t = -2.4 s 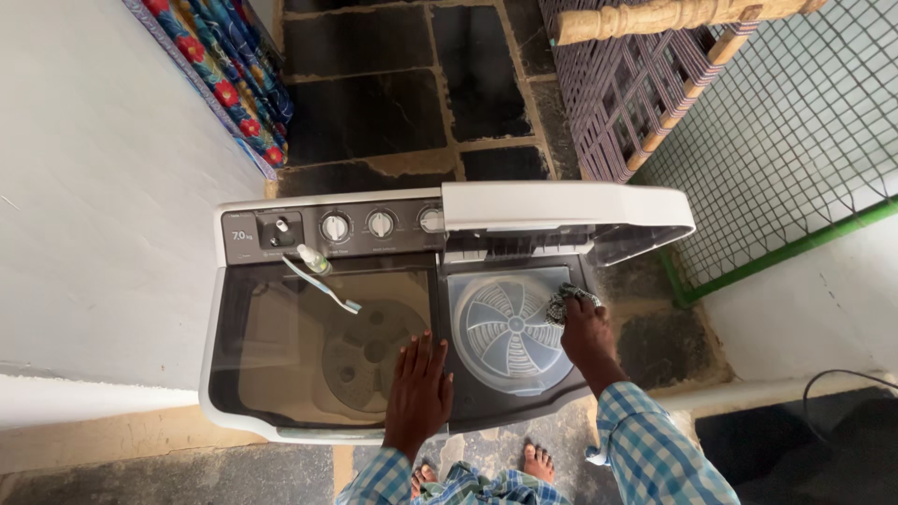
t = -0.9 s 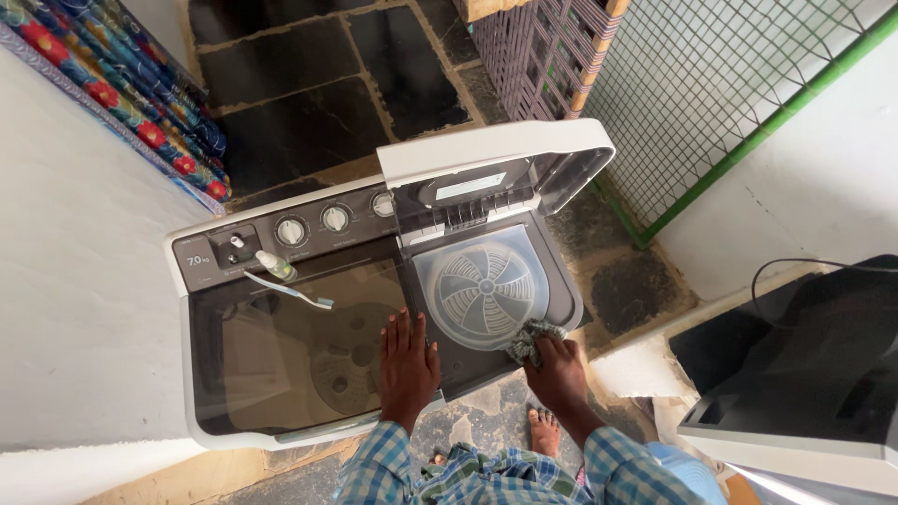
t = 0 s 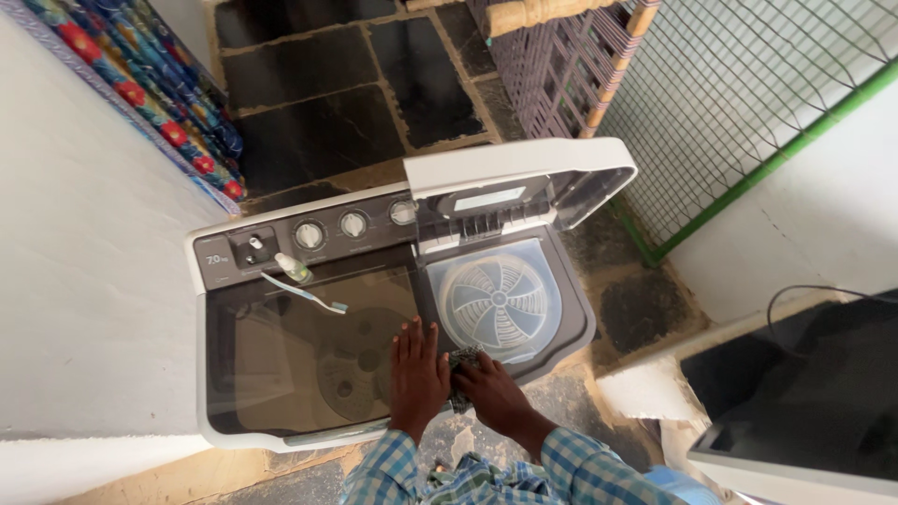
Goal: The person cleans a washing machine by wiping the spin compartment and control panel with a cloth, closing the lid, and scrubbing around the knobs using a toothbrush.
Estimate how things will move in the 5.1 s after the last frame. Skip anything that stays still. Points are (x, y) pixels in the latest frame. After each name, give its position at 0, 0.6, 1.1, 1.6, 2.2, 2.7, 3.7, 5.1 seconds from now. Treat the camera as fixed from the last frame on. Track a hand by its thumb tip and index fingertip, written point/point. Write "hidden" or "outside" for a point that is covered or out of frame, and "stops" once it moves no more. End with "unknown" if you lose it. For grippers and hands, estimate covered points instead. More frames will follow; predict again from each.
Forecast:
green checkered cloth: (462, 373) (458, 278) (477, 260) (539, 252) (541, 263) (559, 292) (565, 322) (507, 321)
left hand: (444, 353)/(430, 324) (443, 352)/(429, 325) (440, 352)/(429, 326) (441, 353)/(429, 326) (442, 353)/(431, 326) (445, 355)/(433, 327) (444, 355)/(431, 326) (471, 344)/(478, 300)
right hand: (476, 392)/(454, 379) (468, 303)/(448, 284) (486, 275)/(473, 257) (542, 268)/(536, 256) (546, 276)/(542, 259) (560, 309)/(559, 287) (566, 341)/(566, 317) (537, 339)/(538, 324)

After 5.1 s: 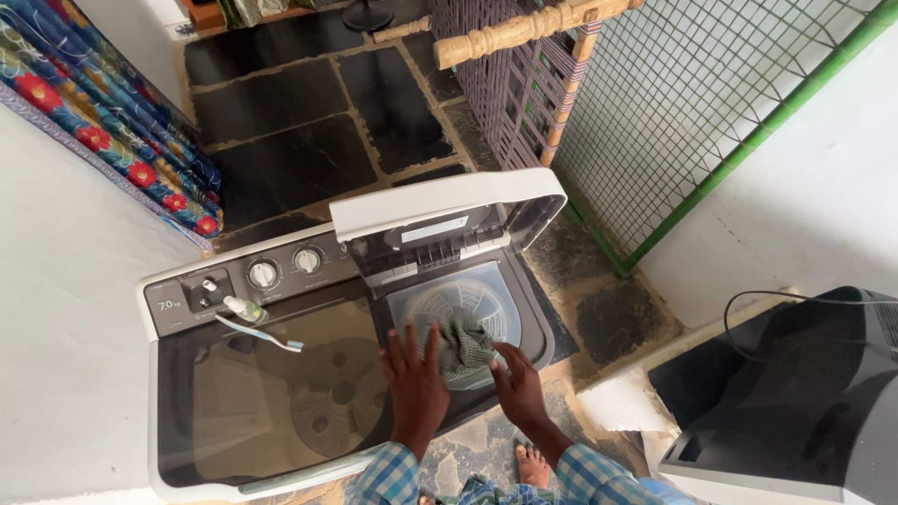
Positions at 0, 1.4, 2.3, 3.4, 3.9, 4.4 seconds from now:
green checkered cloth: (464, 345) (466, 276) (423, 303) (441, 361) (452, 363) (457, 387)
left hand: (428, 371)/(432, 326) (463, 297)/(455, 282) (426, 327)/(414, 309) (451, 399)/(437, 374) (454, 397)/(442, 373) (461, 428)/(451, 403)
right hand: (493, 362)/(496, 346) (517, 421)/(506, 364) (512, 420)/(505, 365) (518, 405)/(507, 355) stops

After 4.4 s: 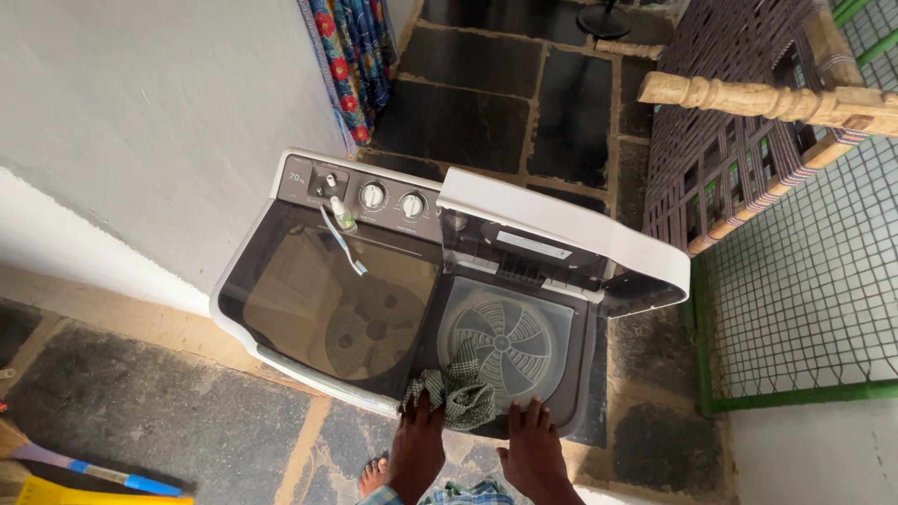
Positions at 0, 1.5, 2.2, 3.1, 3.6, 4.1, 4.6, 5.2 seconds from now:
green checkered cloth: (453, 397) (469, 367) (442, 345) (443, 397) (490, 422) (525, 366) (555, 311) (557, 310)
left hand: (433, 434)/(440, 407) (443, 378)/(450, 340) (399, 398)/(416, 372) (431, 402)/(433, 379) (462, 424)/(457, 386) (447, 441)/(456, 390) stops
right hand: (499, 451)/(519, 402) (465, 429)/(499, 378) (442, 365)/(451, 332) (429, 424)/(433, 415) (525, 437)/(524, 418) (509, 395)/(520, 365) (513, 327)/(550, 304) (525, 334)/(563, 309)

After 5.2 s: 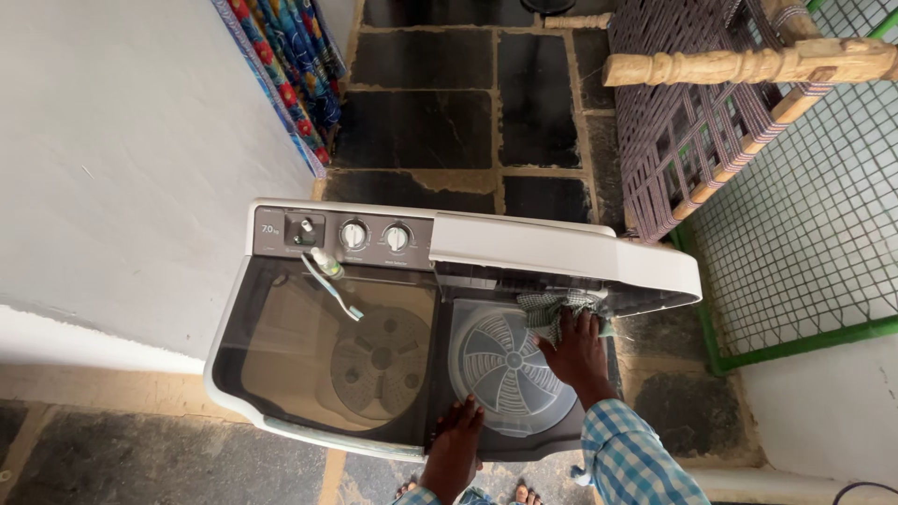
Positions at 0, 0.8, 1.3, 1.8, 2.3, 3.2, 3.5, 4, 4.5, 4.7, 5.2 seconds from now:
green checkered cloth: (564, 310) (571, 350) (570, 374) (561, 391) (582, 396) (653, 368) (672, 351) (571, 353) (473, 411) (461, 380) (466, 292)
white-rimmed spin compartment lid: (557, 267) (557, 267) (557, 267) (557, 267) (556, 278) (536, 375) (522, 365) (516, 374) stops
left hand: (482, 462)/(483, 410) (481, 466)/(481, 412) (482, 433)/(478, 400) (444, 282)/(416, 251) (449, 272)/(448, 234) (428, 441)/(419, 395) (430, 465)/(419, 427) (432, 467)/(423, 427) (466, 468)/(428, 393) (468, 475)/(424, 390) (471, 477)/(433, 392)
right hand: (538, 341)/(569, 307) (564, 381)/(575, 359) (570, 411)/(577, 393) (569, 424)/(578, 407) (604, 401)/(603, 399) (670, 390)/(658, 369) (675, 380)/(687, 363) (581, 388)/(586, 365) (471, 471)/(454, 433) (467, 428)/(453, 386) (462, 327)/(456, 291)

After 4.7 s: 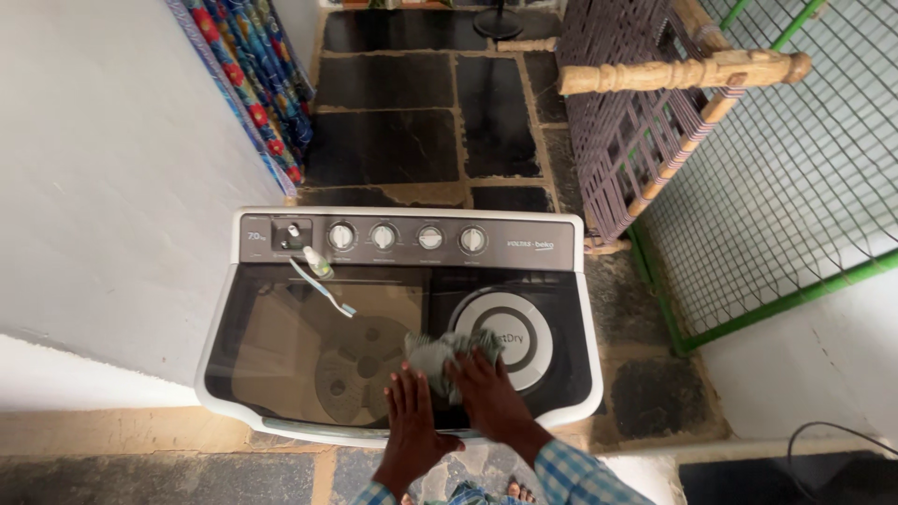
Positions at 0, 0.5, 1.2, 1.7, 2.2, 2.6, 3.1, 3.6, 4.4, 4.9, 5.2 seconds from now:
green checkered cloth: (452, 356) (450, 279) (465, 276) (567, 284) (563, 349) (533, 356) (508, 335) (515, 314) (571, 297) (531, 249) (510, 236)
left hand: (465, 445)/(418, 370) (468, 446)/(426, 373) (468, 447)/(426, 372) (466, 448)/(425, 373) (464, 446)/(426, 373) (472, 442)/(444, 369) (512, 368)/(516, 339) (500, 334)/(489, 291) (562, 316)/(568, 300) (513, 255)/(528, 235) (491, 252)/(502, 225)
right hand: (461, 400)/(445, 362) (449, 311)/(441, 278) (463, 313)/(456, 281) (551, 312)/(571, 286) (540, 377)/(561, 349) (506, 399)/(520, 362) (554, 335)/(553, 320) (562, 365)/(584, 338) (542, 372)/(575, 343) (536, 381)/(561, 346) (537, 377)/(563, 343)

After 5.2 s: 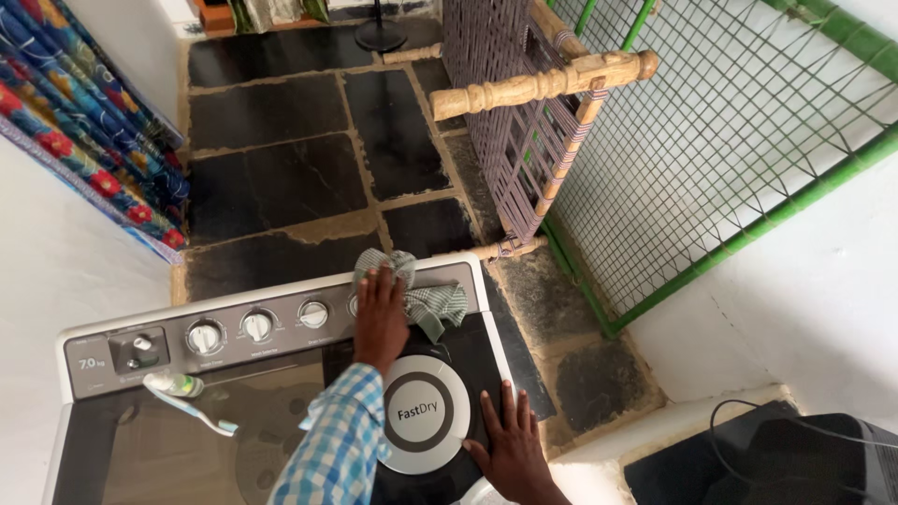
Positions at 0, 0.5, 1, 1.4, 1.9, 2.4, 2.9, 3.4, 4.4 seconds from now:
green checkered cloth: (413, 290) (490, 328) (437, 307) (466, 332) (437, 315) (423, 328) (312, 352) (368, 344) (362, 351)
left hand: (395, 311)/(402, 281) (487, 364)/(487, 334) (454, 304)/(458, 280) (492, 339)/(497, 327) (453, 310)/(449, 277) (448, 328)/(453, 321) (324, 352)/(334, 335) (373, 346)/(368, 342) (380, 350)/(370, 337)
right hand: (466, 441)/(488, 394) (463, 441)/(486, 396) (453, 464)/(486, 392) (452, 460)/(487, 390) stops

